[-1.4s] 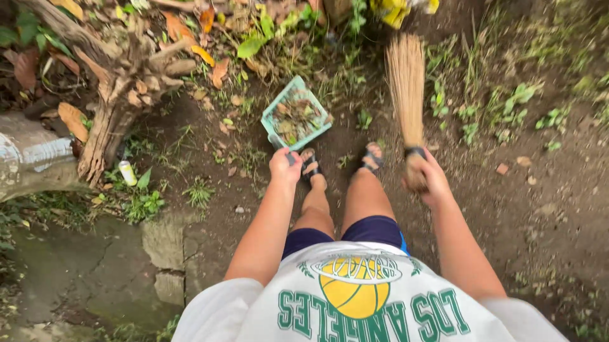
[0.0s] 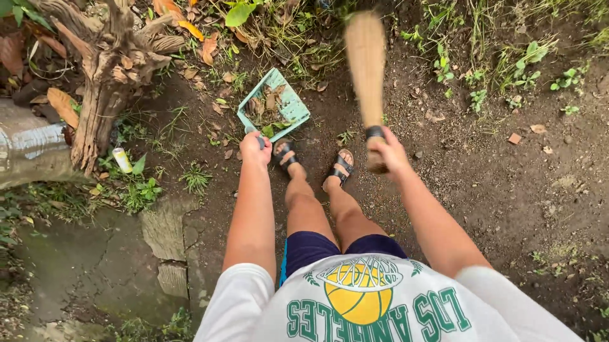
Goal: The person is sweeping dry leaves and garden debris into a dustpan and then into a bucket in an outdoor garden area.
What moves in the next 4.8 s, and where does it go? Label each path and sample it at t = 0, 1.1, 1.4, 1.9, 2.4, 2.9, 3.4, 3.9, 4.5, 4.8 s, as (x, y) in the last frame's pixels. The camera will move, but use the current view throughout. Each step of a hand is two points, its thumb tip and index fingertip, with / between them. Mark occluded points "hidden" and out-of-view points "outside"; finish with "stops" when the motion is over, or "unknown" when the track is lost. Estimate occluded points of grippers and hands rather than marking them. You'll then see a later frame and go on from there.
teal dustpan with long black handle: (273, 107) (238, 110) (206, 66) (174, 26) (177, 27) (176, 25) (176, 31) (149, 34) (142, 58) (132, 80)
stick broom with black band: (368, 87) (281, 126) (334, 44) (236, 64) (222, 31) (249, 4) outside (158, 18) outside (149, 20)
left hand: (258, 132)/(257, 133) (218, 140)/(218, 144) (180, 113)/(183, 117) (160, 39)/(162, 42) (163, 44)/(166, 48) (154, 53)/(159, 56) (150, 70)/(158, 77) (150, 83)/(153, 87) (141, 122)/(148, 126) (131, 133)/(138, 136)
right hand: (373, 146)/(376, 125) (327, 198)/(325, 177) (329, 92)/(334, 86) (286, 106)/(289, 96) (249, 81)/(254, 72) (248, 63)/(265, 58) (227, 52)/(244, 36) (195, 79)/(206, 64) (165, 21)/(160, 5) (192, 57)/(195, 32)

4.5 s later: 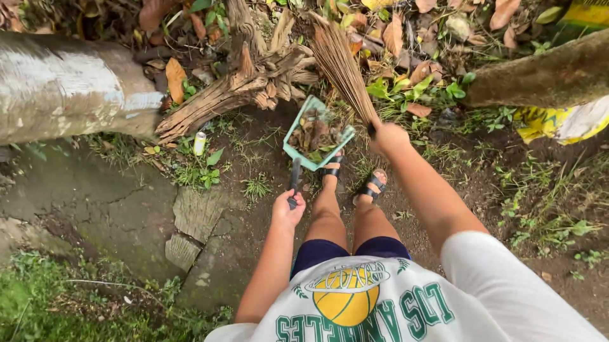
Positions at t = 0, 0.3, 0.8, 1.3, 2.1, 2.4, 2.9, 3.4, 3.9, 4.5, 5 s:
teal dustpan with long black handle: (317, 135) (294, 143) (284, 133) (285, 133) (286, 143) (277, 154) (273, 160) (254, 156) (242, 151) stops
stick broom with black band: (345, 81) (365, 142) (361, 143) (363, 130) (376, 173) (318, 190) (338, 208) (271, 218) (256, 182) (272, 199) (293, 197)
left hand: (293, 190)/(295, 192) (276, 189)/(278, 192) (263, 157)/(263, 158) (267, 154)/(268, 155) (249, 168)/(250, 170) (253, 166)/(253, 165) (238, 175)/(238, 176) (222, 174)/(225, 175) (214, 174)/(218, 176) (208, 181)/(211, 182) (204, 182)/(207, 183)
right hand: (373, 144)/(373, 125) (397, 204)/(400, 175) (360, 205)/(369, 184) (388, 201)/(393, 173) (377, 239)/(382, 217) (329, 252)/(336, 230) (341, 273)/(351, 246) (285, 282)/(292, 259) (257, 238)/(267, 216) (261, 254)/(271, 238) (278, 255)/(296, 236)

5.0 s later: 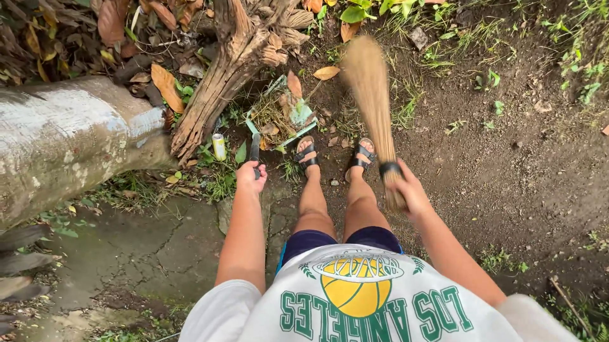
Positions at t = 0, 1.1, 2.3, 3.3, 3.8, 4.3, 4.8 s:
teal dustpan with long black handle: (280, 116) (476, 88) outside outside outside (518, 122) (424, 178)
stick broom with black band: (376, 114) (586, 150) outside outside outside outside (516, 2)
left hand: (256, 161)/(258, 162) (398, 153)/(395, 155) outside outside outside (554, 178)/(548, 184) (458, 218)/(431, 210)
right hand: (391, 184)/(396, 158) (562, 201)/(555, 184) outside outside outside outside (552, 32)/(533, 24)

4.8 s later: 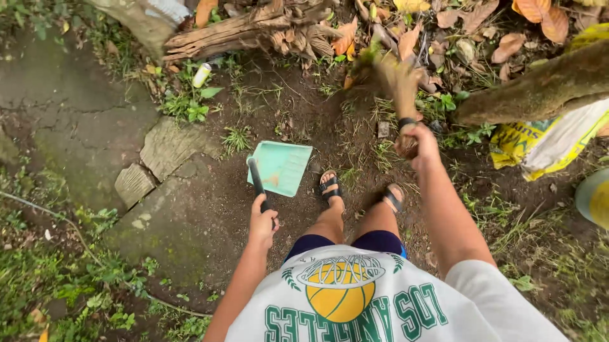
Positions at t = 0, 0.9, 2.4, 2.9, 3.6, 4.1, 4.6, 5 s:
teal dustpan with long black handle: (279, 168) (325, 88) outside outside outside outside outside outside
stick broom with black band: (402, 100) outside outside outside outside outside outside outside
dark flat piece of bark: hidden hidden (468, 18) (468, 18) (468, 18) (467, 12) outside outside
left hand: (275, 213)/(265, 195) (314, 144)/(309, 132) outside outside outside outside outside outside
right hand: (408, 133)/(408, 127) (478, 29)/(473, 34) outside outside (481, 37)/(490, 34) (479, 29)/(483, 27) outside outside

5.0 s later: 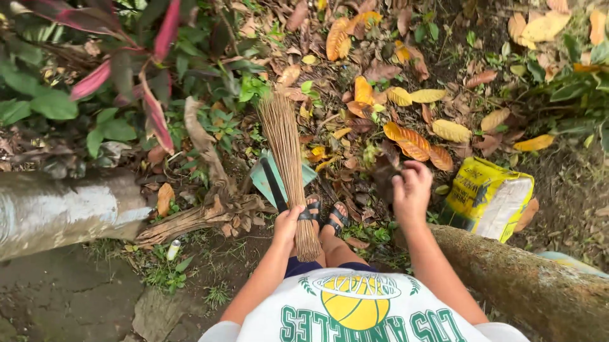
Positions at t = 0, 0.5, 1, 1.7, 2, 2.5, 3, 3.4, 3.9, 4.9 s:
teal dustpan with long black handle: (270, 178) (282, 154) (326, 7) outside outside outside outside (463, 11) (440, 6) (429, 20)
stick broom with black band: (288, 166) (303, 138) outside outside outside outside outside outside outside outside
dark flat piece of bark: (384, 174) (418, 123) (449, 1) outside outside hidden hidden hidden hidden hidden
left hand: (301, 207)/(303, 213) (315, 179)/(317, 185) (347, 45)/(350, 56) outside outside outside outside outside outside outside
right hand: (395, 177)/(401, 176) (452, 121)/(460, 116) outside outside outside outside outside outside outside outside

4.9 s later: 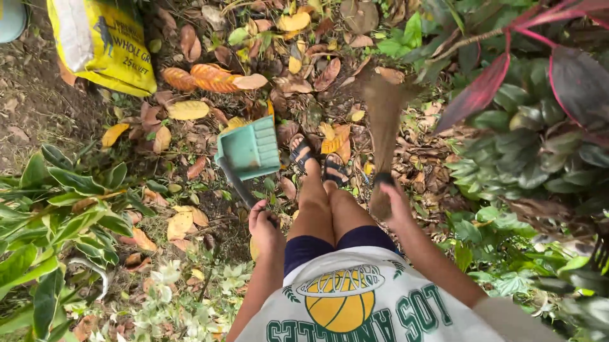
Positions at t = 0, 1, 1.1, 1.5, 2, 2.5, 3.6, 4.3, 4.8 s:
teal dustpan with long black handle: (248, 150) (235, 137) (233, 131) (241, 75) (252, 11) (257, 16) (248, 26) (243, 27) (242, 32)
stick broom with black band: (384, 143) (302, 90) (293, 92) (393, 5) outside outside outside outside outside
left hand: (267, 211)/(263, 202) (255, 195)/(252, 188) (255, 188)/(251, 181) (264, 135)/(257, 129) (278, 66)/(272, 59) (264, 56)/(260, 49) (258, 65)/(256, 58) (257, 63)/(254, 56) (261, 76)/(256, 69)
right hand: (381, 187)/(381, 177) (327, 122)/(325, 125) (344, 124)/(342, 125) (397, 55)/(393, 53) (469, 15)/(458, 27) outside/(396, 7) outside outside outside

